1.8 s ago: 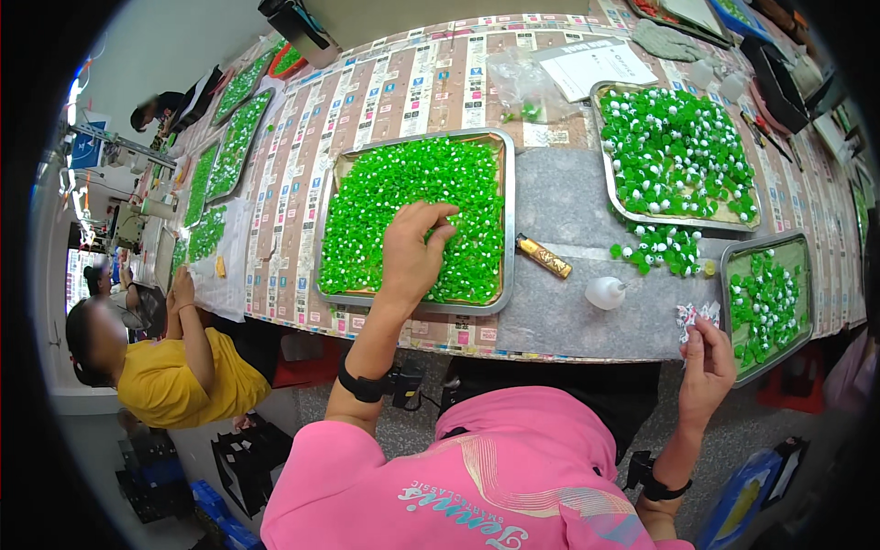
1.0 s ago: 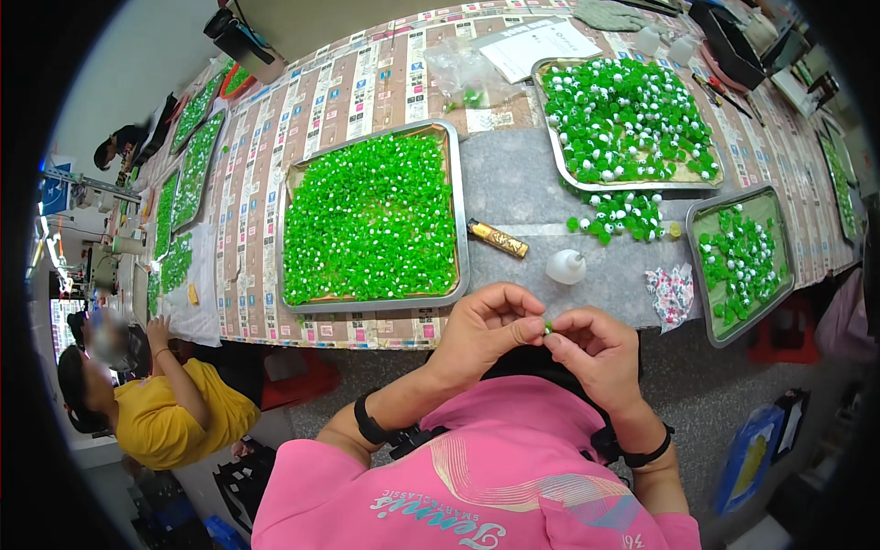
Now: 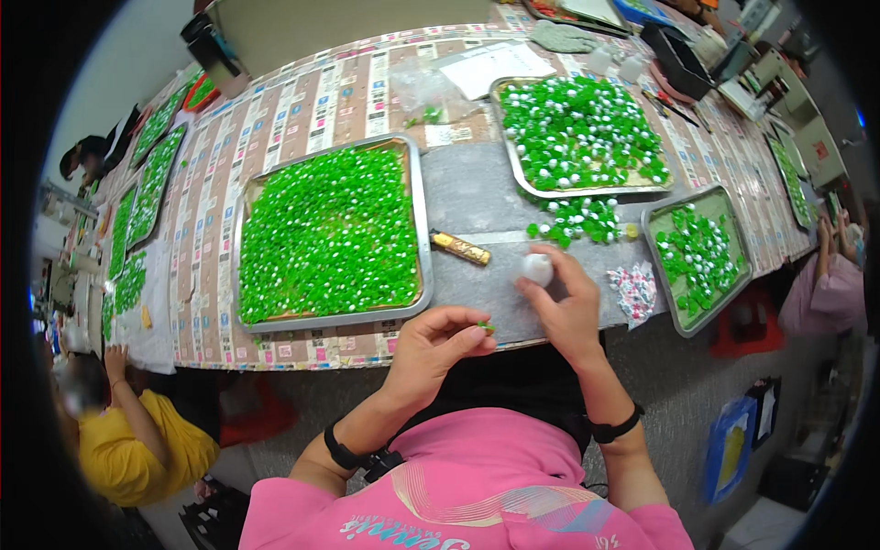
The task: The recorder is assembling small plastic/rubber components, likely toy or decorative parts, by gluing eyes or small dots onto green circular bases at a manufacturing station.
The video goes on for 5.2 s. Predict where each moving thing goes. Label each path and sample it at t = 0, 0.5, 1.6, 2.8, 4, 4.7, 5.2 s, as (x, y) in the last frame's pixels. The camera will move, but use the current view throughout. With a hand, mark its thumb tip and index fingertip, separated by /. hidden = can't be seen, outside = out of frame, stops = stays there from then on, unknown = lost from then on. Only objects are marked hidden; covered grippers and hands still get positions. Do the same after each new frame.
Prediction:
small translucent glue bottle: (536, 269) (593, 356) (584, 362) (585, 360) (580, 328) (530, 277) (530, 277)
tiny green toy body: (487, 327) (499, 332) (501, 337) (502, 336) (498, 344) stops
left hand: (478, 329)/(481, 319) (492, 336)/(495, 326) (493, 340)/(497, 330) (492, 330)/(499, 334) (492, 339)/(496, 333) (488, 338)/(493, 332) (495, 340)/(499, 334)
right hand: (527, 285)/(540, 252) (565, 371)/(596, 332) (556, 377)/(584, 347) (558, 372)/(585, 344) (560, 338)/(581, 315) (577, 260)/(576, 241) (575, 308)/(583, 291)

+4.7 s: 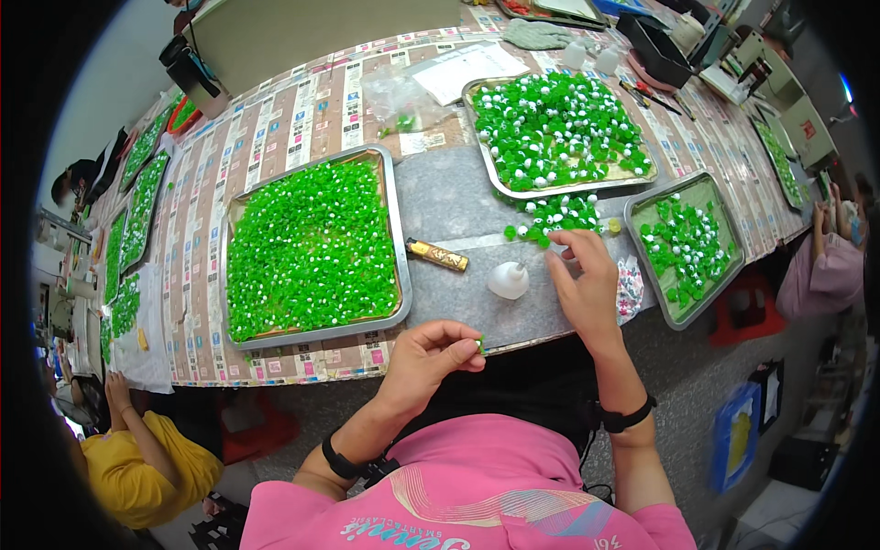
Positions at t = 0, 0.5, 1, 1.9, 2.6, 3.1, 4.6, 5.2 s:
tiny green toy body: (480, 345) (486, 348) (500, 352) (506, 358) (509, 361) (511, 363) (518, 374) (504, 380)
green and white toy head: hidden (559, 295) (525, 358) (518, 358) (519, 361) (518, 363) (524, 372) (502, 369)
left hand: (470, 343)/(475, 337) (477, 346)/(482, 339) (489, 350)/(498, 345) (495, 357)/(502, 349) (500, 367)/(503, 358) (503, 370)/(507, 364) (512, 377)/(516, 361) (497, 378)/(507, 359)
right hand: (558, 258)/(556, 239) (558, 308)/(565, 290) (529, 371)/(528, 349) (523, 370)/(525, 352) (526, 372)/(528, 356) (525, 371)/(526, 361) (532, 379)/(535, 359) (521, 376)/(520, 346)

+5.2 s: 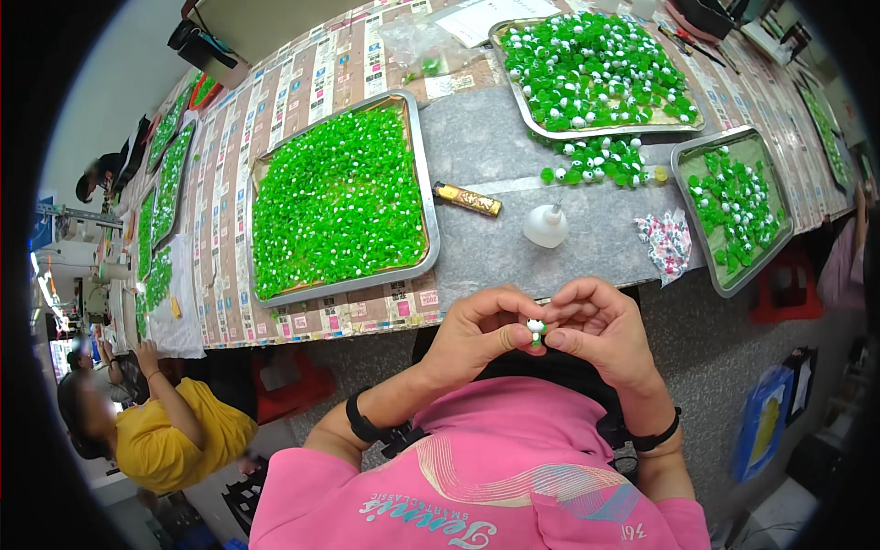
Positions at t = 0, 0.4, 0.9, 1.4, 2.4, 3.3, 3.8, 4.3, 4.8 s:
tiny green toy body: (536, 338) (538, 341) (534, 343) (535, 337) (544, 297) (546, 297) (548, 326) (549, 329) (588, 303)
green and white toy head: (535, 326) (535, 332) (533, 332) (535, 323) (539, 308) (545, 313) (545, 312) (547, 320) (595, 296)
left hand: (528, 335)/(541, 315) (534, 340)/(538, 322) (530, 340)/(535, 323) (526, 330)/(542, 311) (521, 289)/(539, 307) (527, 294)/(539, 309) (537, 322)/(536, 300) (538, 332)/(541, 314) (544, 326)/(553, 298)
right hand: (555, 335)/(556, 301) (552, 337)/(556, 305) (547, 336)/(558, 312) (555, 329)/(557, 299) (554, 315)/(553, 301) (560, 318)/(556, 306) (562, 325)/(559, 314) (560, 328)/(555, 315) (596, 309)/(601, 289)

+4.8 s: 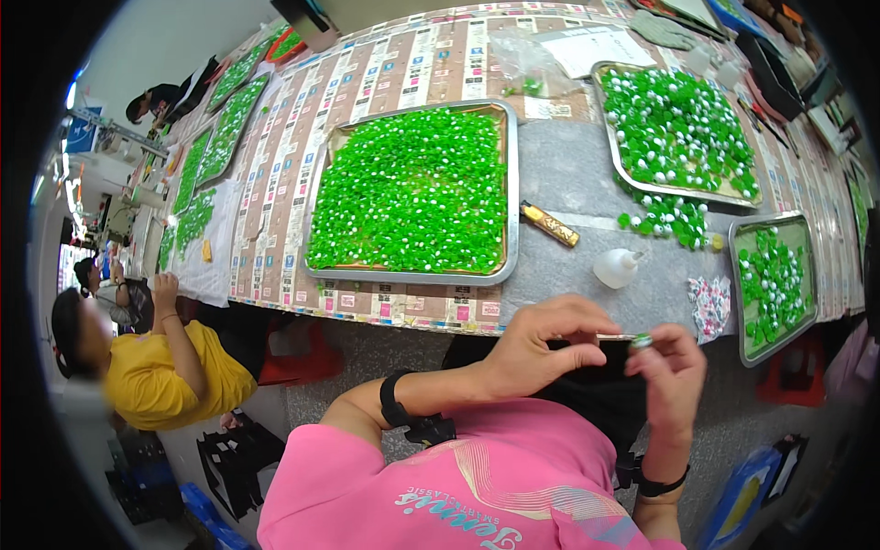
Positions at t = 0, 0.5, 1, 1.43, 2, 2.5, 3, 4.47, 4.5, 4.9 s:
small translucent glue bottle: (616, 268) (616, 268) (616, 268) (623, 273) (666, 353) (684, 367) (678, 370) (667, 363) stops
tiny green toy body: hidden hidden (469, 212) (511, 250) (579, 312) (590, 320) (585, 328) stops
left hand: (597, 358)/(612, 334) (434, 219)/(433, 200) (462, 224)/(463, 213) (504, 261)/(503, 243) (571, 312)/(571, 303) (583, 328)/(584, 315) (578, 335)/(584, 322) (577, 327)/(580, 318) (577, 326)/(580, 318) unknown
right hand: (642, 352)/(650, 335) (786, 319)/(794, 308) (644, 307)/(658, 277) (604, 285)/(620, 249) (635, 373)/(669, 321) (651, 382)/(686, 352) (649, 382)/(678, 357) (639, 374)/(668, 352) (640, 374)/(668, 352) unknown

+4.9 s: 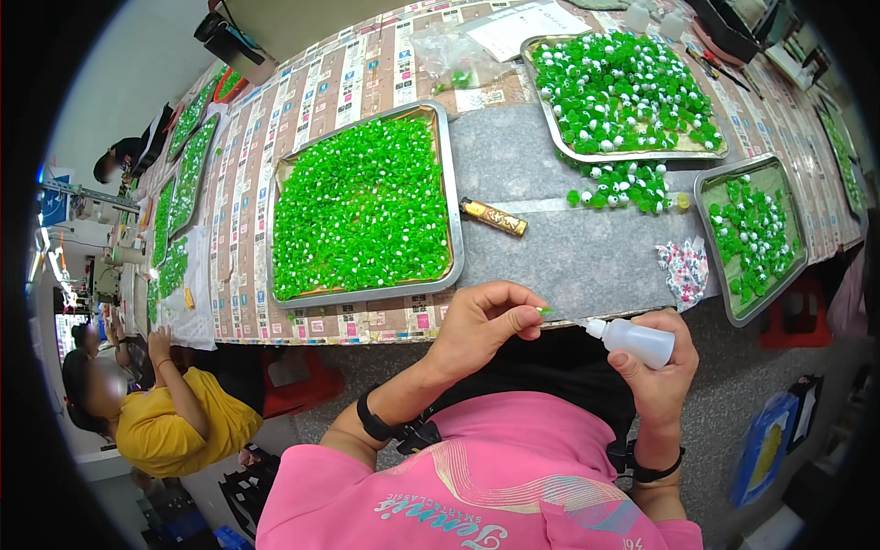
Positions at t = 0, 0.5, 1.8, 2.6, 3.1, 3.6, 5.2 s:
small translucent glue bottle: (636, 341) (632, 340) (629, 328) (554, 259) stops
tiny green toy body: (544, 313) (546, 313) (541, 316) (534, 315) (536, 319) (560, 329) (568, 344)
green and white toy head: hidden hidden hidden hidden (618, 234) (572, 328) (577, 342)

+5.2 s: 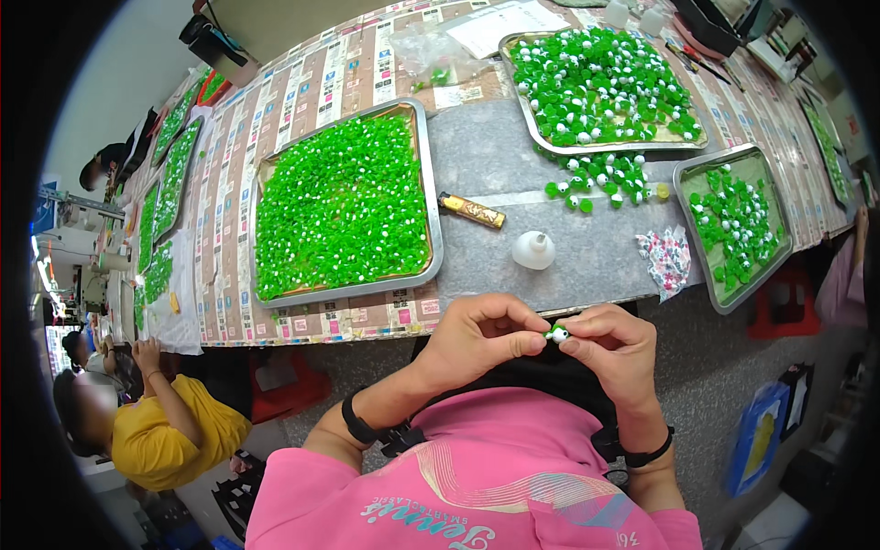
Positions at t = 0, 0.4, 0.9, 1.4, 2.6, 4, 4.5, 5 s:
left hand: (539, 343)/(542, 331) (545, 342)/(549, 334) (547, 337)/(555, 322) (555, 346)/(568, 324) (549, 347)/(556, 338) (549, 325)/(563, 316) (548, 342)/(549, 331) (547, 351)/(547, 339)

